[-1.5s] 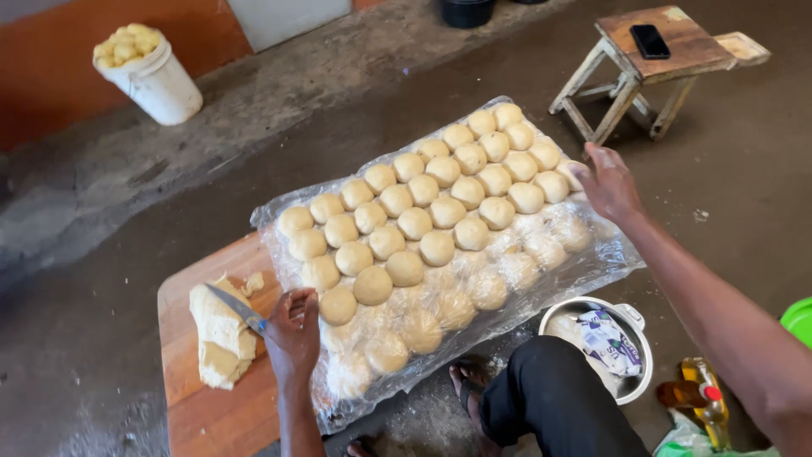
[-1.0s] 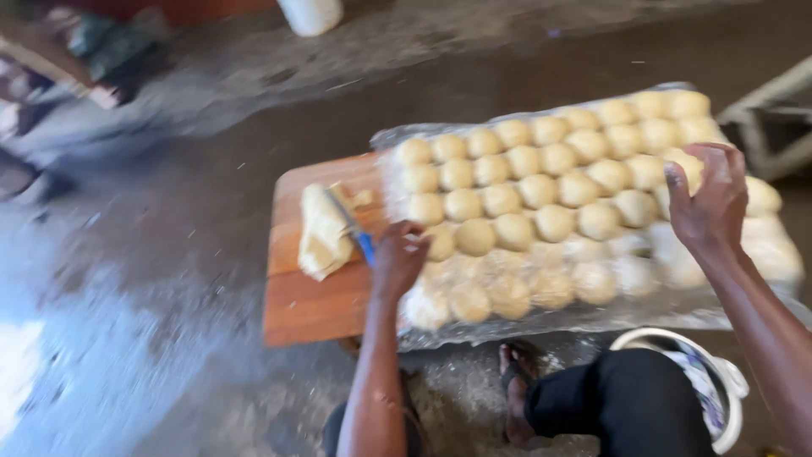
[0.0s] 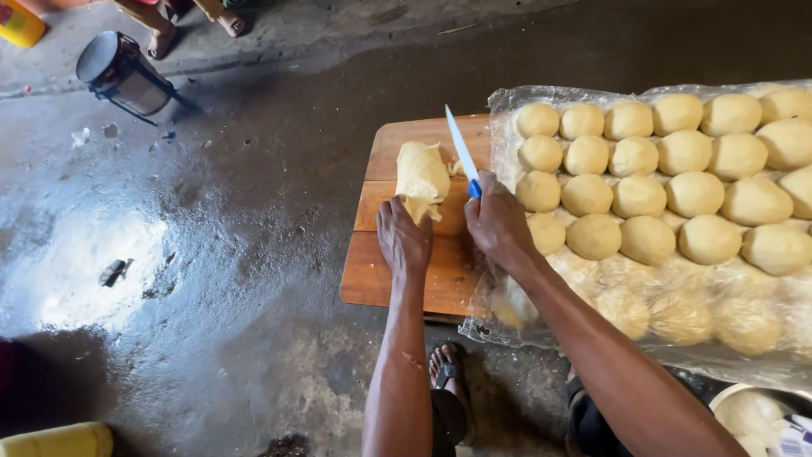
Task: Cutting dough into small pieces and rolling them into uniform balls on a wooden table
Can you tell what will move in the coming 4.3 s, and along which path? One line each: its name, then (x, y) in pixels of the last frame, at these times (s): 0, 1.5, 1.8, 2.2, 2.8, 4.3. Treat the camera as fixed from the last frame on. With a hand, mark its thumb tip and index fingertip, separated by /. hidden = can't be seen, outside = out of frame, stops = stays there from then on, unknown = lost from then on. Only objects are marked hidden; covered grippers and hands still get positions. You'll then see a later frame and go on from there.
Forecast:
blue-handled knife: (467, 168) (383, 188) (441, 152) (448, 168) (457, 164) (434, 254)
large lump of dough: (421, 180) (384, 232) (388, 238) (387, 220) (424, 195) (403, 188)
left hand: (429, 218)/(404, 202) (411, 269)/(408, 254) (381, 236)/(366, 243) (426, 224)/(374, 204) (446, 206)/(426, 173) (389, 240)/(372, 230)
right hand: (467, 202)/(474, 187) (405, 222)/(401, 215) (446, 187)/(436, 182) (458, 201)/(450, 196) (463, 201)/(469, 198) (454, 288)/(465, 290)

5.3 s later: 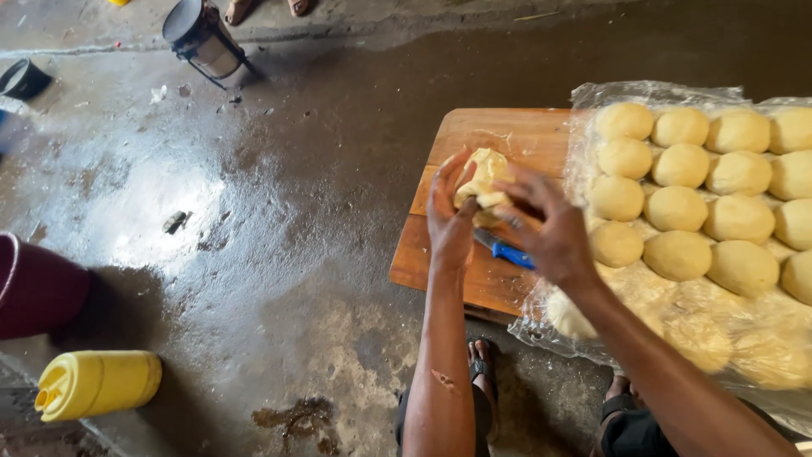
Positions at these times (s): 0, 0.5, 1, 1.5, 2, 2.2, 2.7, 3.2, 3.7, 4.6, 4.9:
small dough ball: (482, 197) (482, 200) (515, 194) (509, 187) (499, 195) (508, 195) (529, 190) (522, 186) (514, 188) (519, 189) (524, 191)
left hand: (482, 201)/(468, 159) (505, 199)/(503, 180) (521, 199)/(517, 174) (503, 197)/(503, 166) (496, 196)/(491, 172) (512, 199)/(499, 179) (523, 197)/(507, 178) (517, 191)/(514, 168) (514, 193)/(509, 163) (517, 189)/(516, 162) (514, 194)/(510, 169)
right hand: (493, 213)/(498, 178) (504, 205)/(506, 190) (514, 196)/(528, 179) (507, 206)/(518, 182) (508, 206)/(516, 177) (509, 200)/(514, 183) (528, 194)/(531, 173) (529, 201)/(530, 178) (518, 204)/(528, 182) (522, 204)/(535, 186) (527, 200)/(533, 183)

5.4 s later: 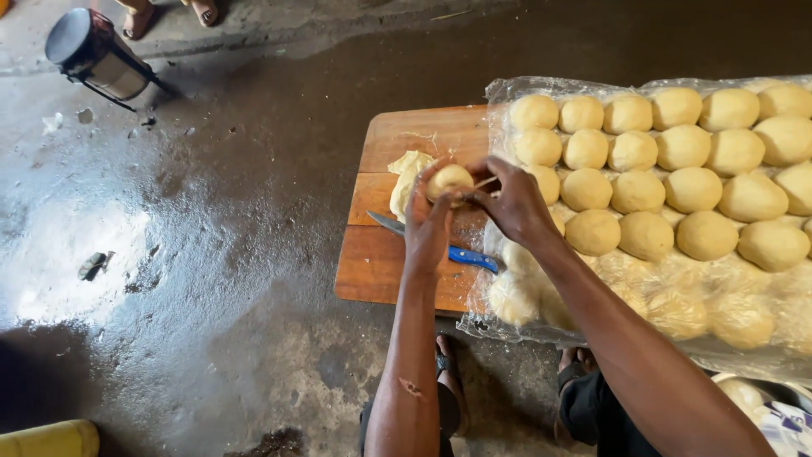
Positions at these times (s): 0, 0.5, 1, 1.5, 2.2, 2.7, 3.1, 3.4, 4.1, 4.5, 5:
blue-handled knife: (444, 251) (444, 251) (444, 251) (444, 251) (444, 251) (413, 235) (455, 176) (404, 181) (407, 232) (392, 220) (371, 236)
large lump of dough: (407, 178) (407, 178) (407, 178) (407, 178) (407, 178) (407, 178) (417, 174) (392, 196) (394, 223) (390, 223) (387, 227)
small dough ball: (450, 184) (431, 200) (473, 199) (529, 290) stops
left hand: (447, 183)/(446, 161) (392, 179)/(428, 167) (463, 202)/(451, 183) (519, 271)/(517, 248) (417, 229)/(420, 228) (346, 216)/(342, 210) (433, 183)/(407, 165) (409, 201)/(401, 193) (366, 244)/(366, 227) (398, 247)/(363, 223) (380, 244)/(362, 233)
right hand: (463, 193)/(468, 172) (432, 216)/(448, 172) (474, 214)/(488, 156) (540, 163)/(556, 141) (458, 236)/(460, 237) (424, 254)/(432, 244) (456, 203)/(475, 202) (427, 212)/(435, 197) (432, 268)/(437, 260) (407, 250)/(422, 225) (399, 254)/(404, 237)

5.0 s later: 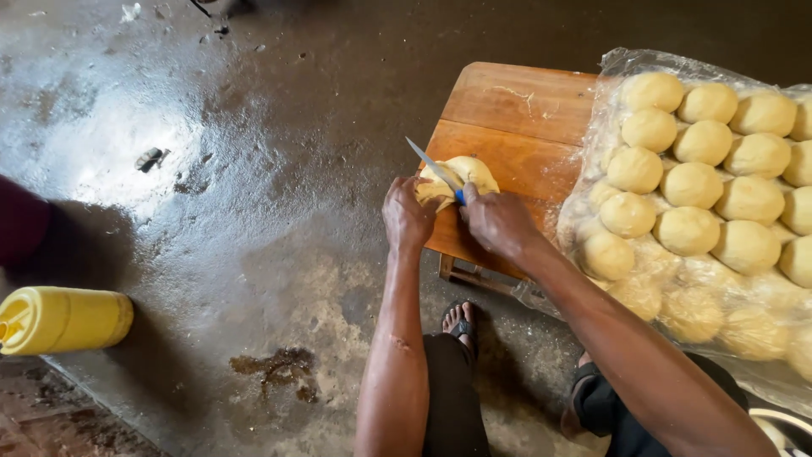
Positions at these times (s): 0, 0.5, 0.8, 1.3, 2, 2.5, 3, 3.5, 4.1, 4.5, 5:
blue-handled knife: (449, 183) (468, 221) (486, 224) stops
small dough ball: hidden (400, 190) (469, 182) (529, 164) (516, 161) (507, 157) (497, 158) (493, 162) (501, 161) stops
left hand: (442, 197)/(427, 182) (404, 194)/(389, 182) (468, 178)/(462, 157) (523, 181)/(525, 145) (522, 168)/(529, 128) (506, 169)/(503, 124) (507, 163)/(503, 136) (500, 162)/(494, 136) (508, 164)/(508, 137) (511, 166)/(502, 141) (512, 164)/(502, 144)
right hand: (467, 209)/(473, 195) (487, 255)/(486, 262) (498, 198)/(498, 176) (534, 178)/(537, 153) (519, 175)/(532, 149) (526, 174)/(532, 151) (525, 176)/(525, 156) (522, 172)/(522, 159) (515, 174)/(524, 158) (523, 175)/(523, 159) (527, 175)/(524, 159)

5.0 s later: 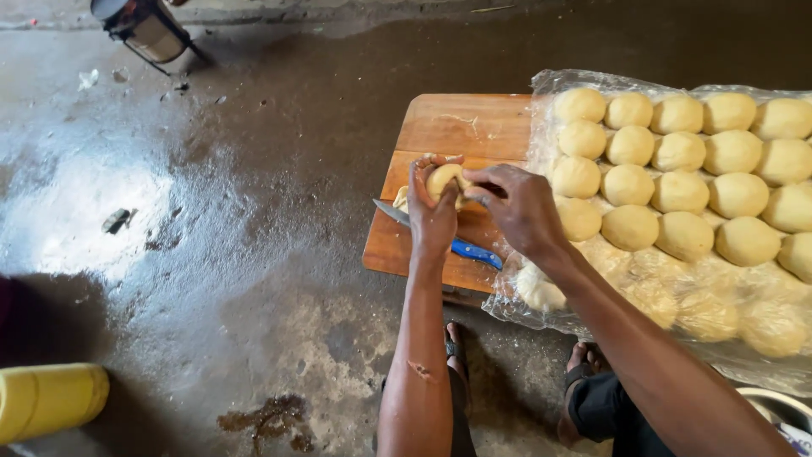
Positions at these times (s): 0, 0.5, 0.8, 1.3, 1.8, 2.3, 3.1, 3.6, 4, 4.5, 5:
small dough ball: (448, 183) (453, 182) (471, 187) (470, 181) (465, 168) (433, 200) (451, 185) (441, 206) (462, 183) (476, 176) (458, 172)
left hand: (459, 181)/(447, 164) (463, 178)/(450, 158) (479, 182)/(469, 161) (477, 179)/(471, 157) (438, 165)/(450, 145) (411, 179)/(416, 177) (454, 176)/(449, 157) (420, 163)/(446, 150) (470, 182)/(461, 159) (479, 176)/(470, 155) (426, 162)/(447, 151)
right hand: (474, 189)/(468, 175) (472, 184)/(474, 172) (482, 190)/(483, 171) (478, 191)/(486, 169) (463, 181)/(474, 162) (461, 214)/(457, 201) (508, 151)/(502, 140) (453, 217)/(452, 200) (474, 192)/(481, 170) (480, 185)/(491, 161) (471, 187)/(481, 159)

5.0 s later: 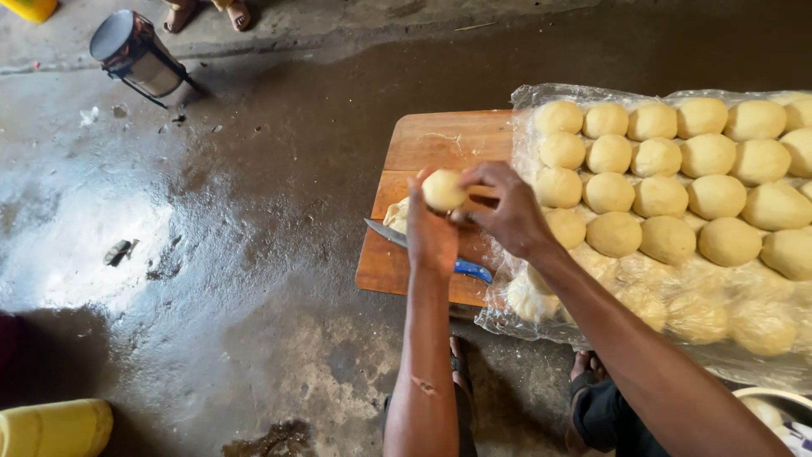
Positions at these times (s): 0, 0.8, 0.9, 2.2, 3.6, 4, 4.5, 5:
blue-handled knife: (441, 259) (441, 259) (441, 259) (425, 251) (442, 260) (464, 277) stops
small dough ball: (444, 190) (601, 202) (616, 225) (607, 279) stops
small dough ball: hidden hidden hidden hidden (384, 224) (448, 237) (465, 214) (482, 197)
left hand: (413, 183)/(434, 170) (496, 196)/(495, 182) (523, 216)/(517, 195) (365, 203)/(358, 194) (385, 224)/(375, 217) (444, 230)/(443, 206) (489, 235)/(469, 193) (488, 214)/(489, 178)
right hand: (457, 204)/(466, 176) (593, 215)/(619, 184) (617, 235)/(640, 205) (447, 275)/(448, 258) (469, 295)/(472, 297) (473, 235)/(466, 202) (470, 220)/(464, 206) (485, 211)/(495, 193)

